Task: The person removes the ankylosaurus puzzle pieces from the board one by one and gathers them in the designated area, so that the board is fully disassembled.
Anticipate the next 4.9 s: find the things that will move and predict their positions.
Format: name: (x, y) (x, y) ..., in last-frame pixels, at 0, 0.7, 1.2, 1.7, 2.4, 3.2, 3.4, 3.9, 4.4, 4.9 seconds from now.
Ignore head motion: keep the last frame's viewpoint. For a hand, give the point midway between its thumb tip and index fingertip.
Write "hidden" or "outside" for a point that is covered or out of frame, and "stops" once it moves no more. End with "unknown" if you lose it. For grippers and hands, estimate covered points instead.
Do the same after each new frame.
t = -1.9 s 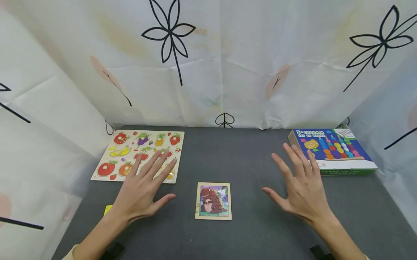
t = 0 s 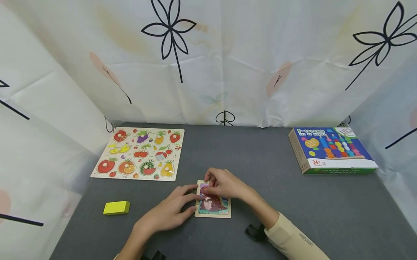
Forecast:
purple and red corner puzzle piece: (204, 188) (204, 187) (205, 187) (205, 186) (212, 185) (237, 177) (238, 177) hidden hidden hidden
left hand: (199, 205) (199, 205) (199, 204) (199, 204) (199, 204) (199, 205) (199, 206) (206, 207) (215, 214) (216, 216)
right hand: (203, 188) (204, 189) (204, 190) (203, 188) (212, 185) (239, 176) (239, 175) (234, 178) (217, 186) (209, 190)

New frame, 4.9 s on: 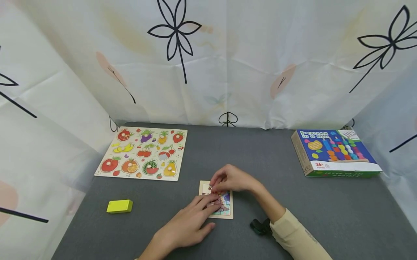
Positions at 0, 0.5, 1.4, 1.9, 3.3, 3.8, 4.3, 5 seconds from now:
purple and red edge puzzle piece: (214, 188) (215, 187) (214, 188) (218, 187) (254, 178) (256, 179) hidden hidden
right hand: (211, 190) (210, 192) (212, 189) (216, 188) (256, 178) (257, 175) (250, 178) (230, 187)

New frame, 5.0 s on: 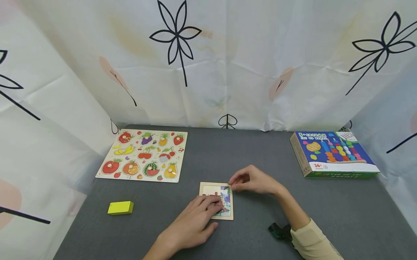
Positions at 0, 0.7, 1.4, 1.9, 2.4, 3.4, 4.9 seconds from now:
green and white corner puzzle piece: (225, 191) (224, 193) (224, 192) (225, 190) (234, 190) (270, 179) hidden
right hand: (230, 188) (222, 195) (222, 194) (223, 193) (233, 189) (271, 177) (264, 180)

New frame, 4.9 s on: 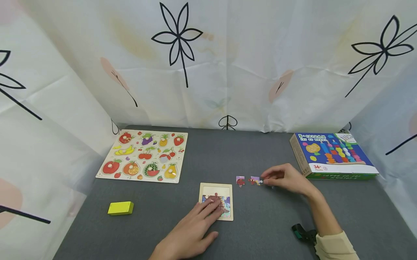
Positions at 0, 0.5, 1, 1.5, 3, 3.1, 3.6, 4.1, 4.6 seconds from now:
blue and pink edge puzzle piece: (205, 199) (205, 199) (205, 199) (207, 201) (218, 198) (225, 195) (241, 196) stops
right hand: (264, 181) (247, 184) (219, 193) (204, 198) (220, 196) (224, 195) (239, 195) stops

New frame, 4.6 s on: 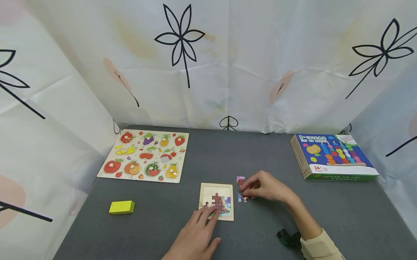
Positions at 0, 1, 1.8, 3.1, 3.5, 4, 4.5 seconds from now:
dark red center puzzle piece: (217, 200) (217, 200) (217, 200) (248, 197) (258, 198) stops
right hand: (242, 194) (218, 199) (216, 199) (249, 195) (258, 195) stops

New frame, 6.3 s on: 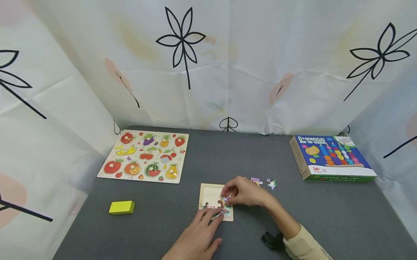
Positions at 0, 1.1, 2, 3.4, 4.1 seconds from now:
blue and teal edge puzzle piece with red tab: (225, 201) (241, 198) (271, 199) (274, 202) hidden
right hand: (223, 203) (241, 197) (274, 198) (270, 197) (240, 199)

